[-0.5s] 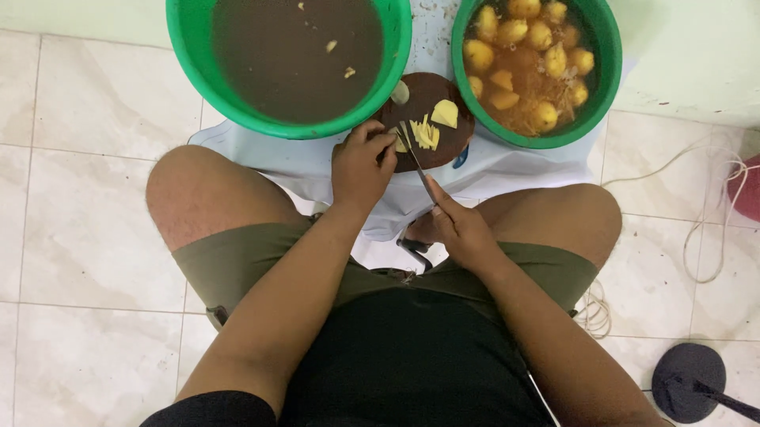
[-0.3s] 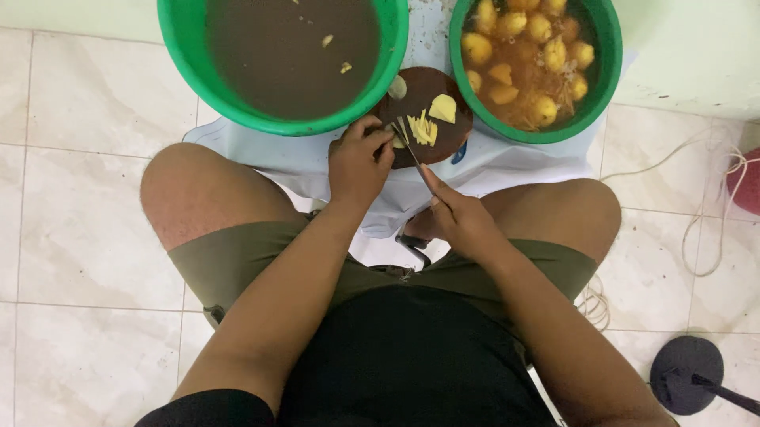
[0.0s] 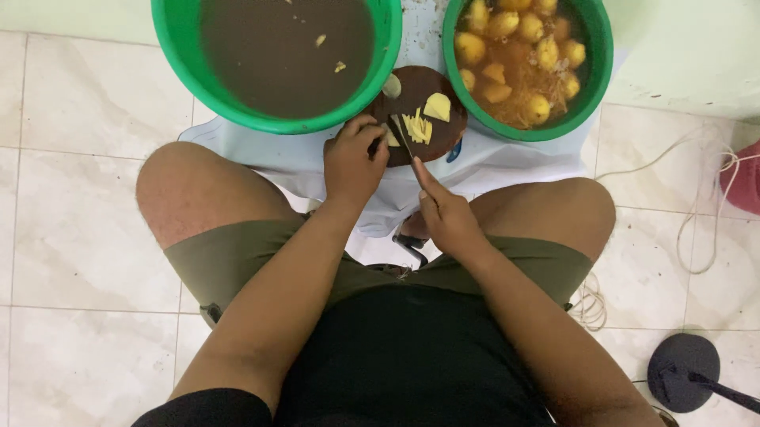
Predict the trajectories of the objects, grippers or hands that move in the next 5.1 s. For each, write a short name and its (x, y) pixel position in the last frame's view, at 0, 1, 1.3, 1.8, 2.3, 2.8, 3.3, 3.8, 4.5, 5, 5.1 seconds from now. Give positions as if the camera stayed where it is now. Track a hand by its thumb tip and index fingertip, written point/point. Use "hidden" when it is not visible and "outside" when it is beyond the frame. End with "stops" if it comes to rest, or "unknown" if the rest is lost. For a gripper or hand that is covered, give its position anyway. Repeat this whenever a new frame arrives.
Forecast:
kitchen knife: (411, 155) (404, 155) (408, 159) (402, 155) (401, 161) (398, 156) (400, 169) (413, 170) (469, 167) (434, 176) (425, 179)
half-round potato slice: (437, 107) (437, 107) (437, 107) (437, 107) (437, 107) (437, 107) (437, 107) (437, 107) (437, 118) (377, 162) (375, 155)
left hand: (384, 140)/(384, 134) (381, 145)/(373, 126) (382, 146)/(369, 125) (381, 145)/(369, 128) (379, 143)/(369, 127) (377, 143)/(367, 127) (375, 143)/(369, 128) (380, 149)/(377, 140) (429, 120)/(433, 96) (364, 166)/(365, 155) (364, 159)/(360, 153)
right hand: (424, 195)/(412, 157) (419, 195)/(407, 156) (424, 197)/(411, 159) (420, 198)/(407, 161) (423, 201)/(408, 162) (415, 196)/(402, 158) (419, 210)/(406, 175) (430, 197)/(418, 162) (475, 197)/(478, 162) (444, 212)/(435, 176) (436, 214)/(428, 177)

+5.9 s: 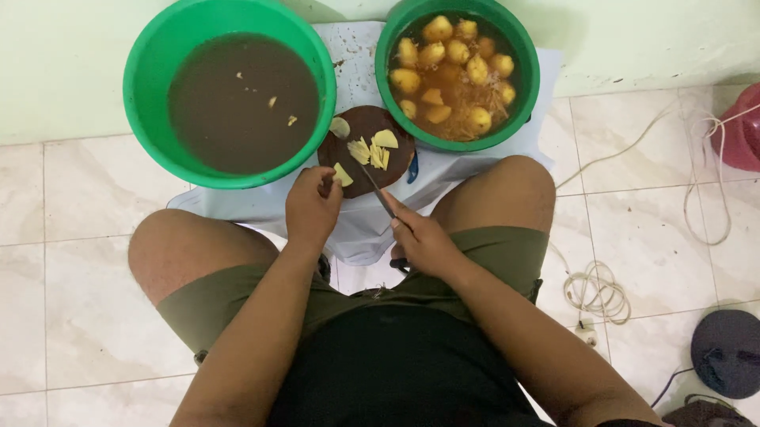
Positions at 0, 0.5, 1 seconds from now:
kitchen knife: (380, 196) (370, 195) (363, 192)

